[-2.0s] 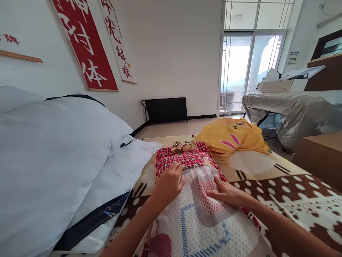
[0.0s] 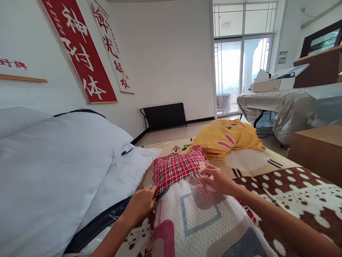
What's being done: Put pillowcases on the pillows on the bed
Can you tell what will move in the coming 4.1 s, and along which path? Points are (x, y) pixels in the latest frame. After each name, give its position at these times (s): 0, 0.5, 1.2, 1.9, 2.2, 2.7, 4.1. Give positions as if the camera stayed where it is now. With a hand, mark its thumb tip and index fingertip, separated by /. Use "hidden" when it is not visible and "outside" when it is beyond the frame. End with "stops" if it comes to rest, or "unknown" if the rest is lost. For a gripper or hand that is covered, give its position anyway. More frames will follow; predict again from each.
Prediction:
red plaid pillowcase: (178, 168) (172, 166) (184, 163) (184, 165) (182, 157) (178, 162) (179, 162)
white pillow with pink and blue pattern: (203, 218) (196, 213) (199, 215) (199, 210) (202, 197) (202, 209) (200, 202)
left hand: (152, 195)/(156, 193) (189, 164)/(192, 164) (165, 176)/(170, 175) (158, 194)/(158, 198) (170, 179)/(171, 184) (154, 191)/(157, 181) (173, 175)/(172, 180)
right hand: (201, 180)/(200, 179) (197, 216)/(191, 184) (210, 187)/(210, 183) (201, 203)/(195, 197) (195, 189)/(192, 191) (211, 177)/(213, 172) (188, 230)/(176, 201)

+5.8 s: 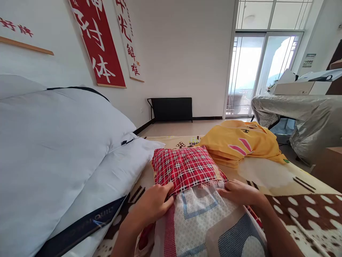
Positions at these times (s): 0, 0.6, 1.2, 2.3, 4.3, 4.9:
red plaid pillowcase: (186, 168) (180, 165) (181, 166) (190, 161) (180, 165) (183, 163)
white pillow with pink and blue pattern: (208, 221) (188, 221) (197, 221) (204, 208) hidden (196, 209)
left hand: (173, 195)/(169, 202) (184, 181)/(188, 180) (189, 191)/(196, 190) (172, 178)/(177, 177) (192, 190)/(199, 185) (182, 181)/(188, 182)
right hand: (218, 190)/(230, 200) (192, 236)/(179, 196) (208, 192)/(202, 190) (198, 211)/(192, 208) unknown

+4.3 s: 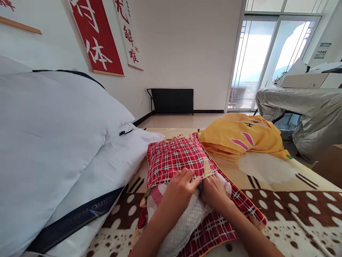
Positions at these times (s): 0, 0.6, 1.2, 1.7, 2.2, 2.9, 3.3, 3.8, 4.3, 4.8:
red plaid pillowcase: (179, 158) (182, 156) (190, 157) (185, 157) (177, 156) (175, 157) (173, 153) (180, 191) (181, 193) (185, 197)
white pillow with pink and blue pattern: hidden (195, 203) (212, 194) (216, 188) (195, 204) (188, 190) (192, 174) (188, 167) (189, 166) (196, 172)
left hand: (191, 184)/(198, 179) (181, 175)/(187, 176) (192, 180)/(197, 183) (184, 178)/(189, 179) (169, 176)/(174, 171) (194, 188)/(195, 172) (181, 178)/(197, 165) (170, 177)/(184, 161) (170, 174)/(181, 159) (187, 182)/(197, 165)

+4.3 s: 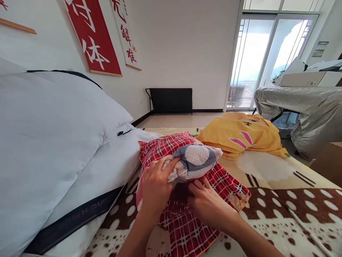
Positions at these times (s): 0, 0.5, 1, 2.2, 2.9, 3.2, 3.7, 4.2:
red plaid pillowcase: (179, 193) (183, 196) (191, 178) (190, 188) (190, 187) (189, 185) (198, 176) (219, 174)
white pillow with pink and blue pattern: (187, 166) (194, 171) (196, 154) (188, 164) (195, 178) (199, 164) hidden hidden
left hand: (167, 173)/(179, 158) (185, 181)/(194, 164) (176, 192)/(185, 174) (162, 192)/(146, 204) (183, 202)/(166, 205) (155, 187)/(144, 192) (173, 190)/(159, 200) outside/(252, 250)
right hand: (192, 206)/(193, 206) (191, 199)/(195, 205) (212, 170)/(210, 172) (215, 163)/(216, 168) (216, 174)/(213, 171) (207, 172)/(208, 171) (211, 130)/(211, 135) (228, 117)/(232, 120)

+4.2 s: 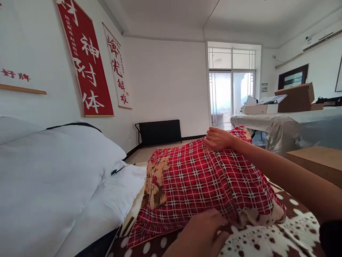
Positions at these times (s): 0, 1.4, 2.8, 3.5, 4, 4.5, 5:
red plaid pillowcase: (203, 184) (174, 203) (180, 213) (178, 215) (177, 215) (176, 214) (181, 221)
white pillow with pink and blue pattern: hidden hidden hidden hidden (225, 206) (231, 222) (235, 233)
left hand: (224, 233)/(227, 229) (108, 212)/(103, 219) (228, 220)/(227, 219) (232, 240)/(233, 245) outside (206, 178)/(206, 177) (209, 184)/(210, 195)
right hand: (204, 146)/(209, 147) (213, 155)/(213, 150) (234, 224)/(232, 227) (228, 200)/(223, 194) (216, 176)/(213, 177) (241, 216)/(237, 219) (213, 193)/(216, 196)

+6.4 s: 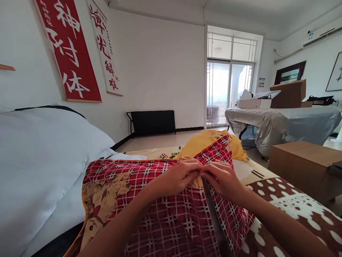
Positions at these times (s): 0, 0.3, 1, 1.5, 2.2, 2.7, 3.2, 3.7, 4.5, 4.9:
red plaid pillowcase: (168, 207) (169, 207) (172, 202) (170, 206) (164, 200) (164, 197) (164, 199) (169, 199) stops
left hand: (201, 174)/(206, 177) (200, 176)/(203, 178) (190, 159)/(192, 163) (202, 186)/(208, 187) (204, 177)/(203, 179) (200, 175)/(200, 179) (192, 165)/(193, 163) (198, 160)/(198, 165) (194, 156)/(196, 160) (193, 154)/(195, 156)
right hand: (202, 174)/(201, 175) (201, 176)/(201, 177) (208, 188)/(209, 190) (208, 186)/(208, 187) (205, 172)/(205, 174) (199, 158)/(198, 160) (198, 160)/(198, 161) (200, 163)/(201, 165) (208, 183)/(210, 186) (207, 195)/(209, 199)

